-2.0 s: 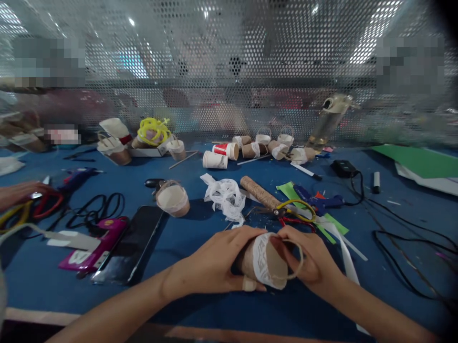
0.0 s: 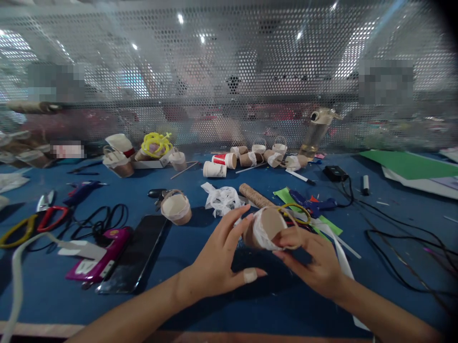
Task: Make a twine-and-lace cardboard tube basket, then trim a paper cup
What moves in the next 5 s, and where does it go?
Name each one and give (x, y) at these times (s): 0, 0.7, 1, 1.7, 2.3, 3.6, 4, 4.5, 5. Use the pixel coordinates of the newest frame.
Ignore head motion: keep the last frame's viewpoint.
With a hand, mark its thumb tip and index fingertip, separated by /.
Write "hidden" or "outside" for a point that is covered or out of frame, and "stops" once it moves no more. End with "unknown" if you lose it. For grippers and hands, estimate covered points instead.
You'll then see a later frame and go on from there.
twine-and-lace cardboard basket: (264, 229) (237, 141) (240, 143) stops
white printed paper cup: hidden hidden hidden hidden (222, 160) (259, 195) (262, 246) (257, 260) (258, 262)
white printed paper cup: (214, 170) (214, 170) (214, 170) (216, 168) (219, 173) (205, 177) stops
left hand: (262, 274)/(254, 218) (267, 321)/(283, 275) (268, 316)/(283, 274) (267, 300)/(279, 277) (265, 292)/(279, 278) (257, 258)/(258, 255) (251, 252)/(249, 256) (247, 248)/(248, 248) (250, 247)/(247, 247)
right hand: (278, 249)/(280, 249) (240, 149)/(236, 138) (207, 175)/(202, 166) (214, 171)/(212, 164) (221, 165)/(221, 160) (275, 184)/(269, 193) (279, 245)/(263, 251) (280, 266)/(264, 274) (281, 269)/(262, 271)

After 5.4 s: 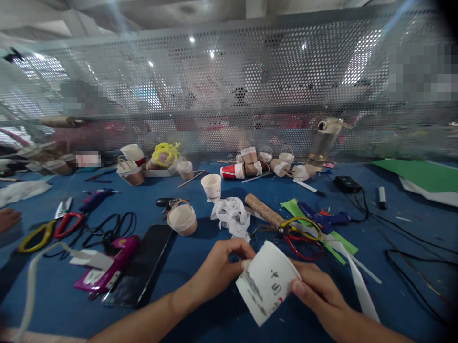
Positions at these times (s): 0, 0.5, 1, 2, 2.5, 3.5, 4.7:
white printed paper cup: (267, 283) (269, 288) (273, 283) (266, 269) (253, 243) (251, 243) (257, 255)
red-and-yellow handled scissors: (292, 233) (292, 233) (292, 233) (292, 233) (292, 231) (300, 223) (310, 240)
left hand: (255, 266)/(254, 265) (262, 267)/(266, 266) (260, 268)/(259, 274) (270, 305)/(269, 246) (257, 267)/(246, 224) (253, 266)/(242, 225) (267, 289)/(260, 236)
right hand: (292, 285)/(274, 294) (292, 286)/(276, 299) (296, 268)/(283, 284) (284, 296)/(280, 295) (298, 231)/(303, 236) (302, 229)/(302, 218) (299, 224)/(306, 235)

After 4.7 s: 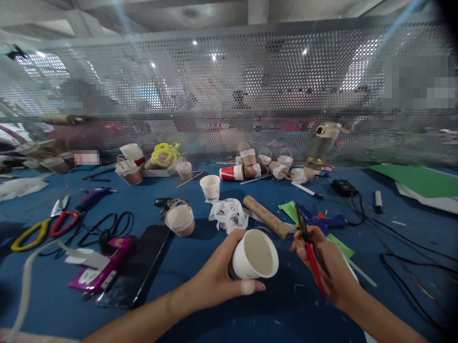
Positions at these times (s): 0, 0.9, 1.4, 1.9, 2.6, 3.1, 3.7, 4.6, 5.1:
white printed paper cup: (254, 256) (255, 256) (258, 264) (258, 263) (258, 264) (256, 264) (257, 265) (264, 278) (265, 281)
red-and-yellow handled scissors: (306, 242) (305, 257) (299, 258) (298, 258) (297, 258) (294, 257) (293, 257) (295, 261) (290, 272)
left hand: (264, 291)/(258, 238) (261, 286)/(257, 239) (266, 302)/(259, 243) (266, 299)/(259, 242) (265, 300)/(258, 243) (264, 295)/(256, 242) (257, 287)/(257, 242) (265, 311)/(267, 253) (267, 318)/(266, 252)
right hand: (297, 226)/(303, 237) (292, 260)/(292, 253) (284, 256)/(296, 259) (284, 259)/(297, 260) (281, 262)/(293, 258) (282, 259)/(290, 258) (292, 257)/(291, 255) (289, 258)/(293, 261) (289, 273)/(286, 272)

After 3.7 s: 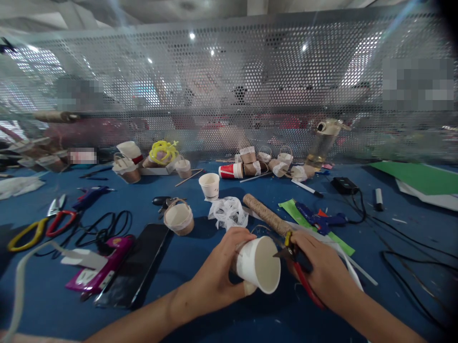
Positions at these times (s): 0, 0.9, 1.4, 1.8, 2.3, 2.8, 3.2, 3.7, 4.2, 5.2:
white printed paper cup: (258, 265) (264, 278) (266, 281) (268, 290) (263, 274) (265, 276) (259, 268) (260, 268) (267, 272) (268, 271)
red-and-yellow handled scissors: (293, 256) (296, 261) (291, 272) (294, 273) (296, 264) (293, 261) (291, 258) (294, 259) (297, 254) (299, 253)
left hand: (257, 287)/(257, 241) (266, 312)/(267, 253) (268, 318)/(266, 252) (272, 338)/(274, 260) (271, 322)/(270, 253) (267, 316)/(267, 250) (269, 301)/(266, 245) (270, 309)/(266, 246) (262, 286)/(269, 242) (253, 260)/(266, 240)
right hand: (293, 256)/(291, 254) (290, 257)/(294, 260) (290, 272)/(286, 272) (288, 274)/(289, 275) (281, 264)/(291, 270) unknown

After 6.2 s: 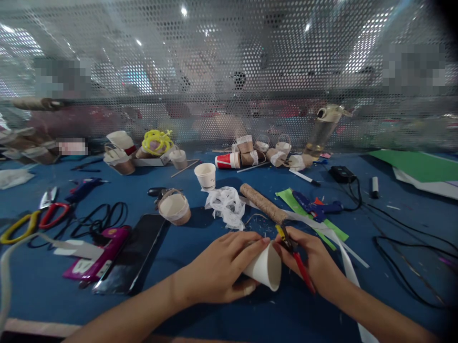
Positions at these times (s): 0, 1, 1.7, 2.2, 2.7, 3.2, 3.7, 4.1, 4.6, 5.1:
white printed paper cup: (263, 266) (252, 242) (248, 237) (251, 243) (261, 268) (257, 267) (257, 271) (261, 276) (263, 279) (264, 281)
left hand: (255, 282)/(269, 243) (242, 254)/(254, 222) (253, 256)/(247, 220) (250, 265)/(251, 224) (253, 272)/(262, 244) (244, 255)/(255, 245) (243, 256)/(251, 253) (246, 259)/(254, 257) (248, 265)/(257, 258) (246, 267)/(258, 258)
right hand: (277, 246)/(280, 252) (274, 248)/(284, 256) (272, 253)/(282, 257) (273, 249)/(284, 255) (276, 255)/(288, 262) (274, 251)/(289, 249) (286, 247)/(288, 243) (297, 249)/(287, 240) (295, 247)/(285, 240) (293, 242)/(289, 244)

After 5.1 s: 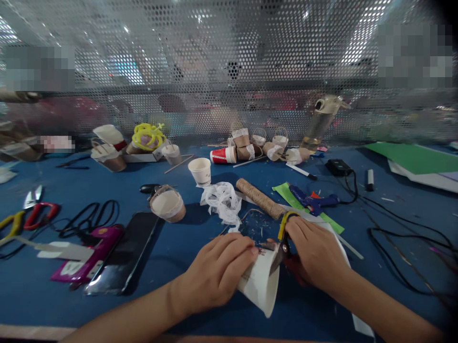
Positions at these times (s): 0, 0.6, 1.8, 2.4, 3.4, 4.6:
white printed paper cup: (260, 279) (262, 284) (264, 290) (265, 292) (266, 298) (264, 292)
left hand: (242, 265)/(254, 255) (247, 267)/(256, 260) (246, 271)/(256, 263) (248, 272)/(257, 263) (250, 274)/(260, 266) (262, 301)/(265, 258)
right hand: (289, 237)/(286, 239) (284, 236)/(285, 239) (283, 234)/(288, 247) (286, 235)/(287, 246) (288, 236)/(289, 250) (292, 233)/(289, 245)

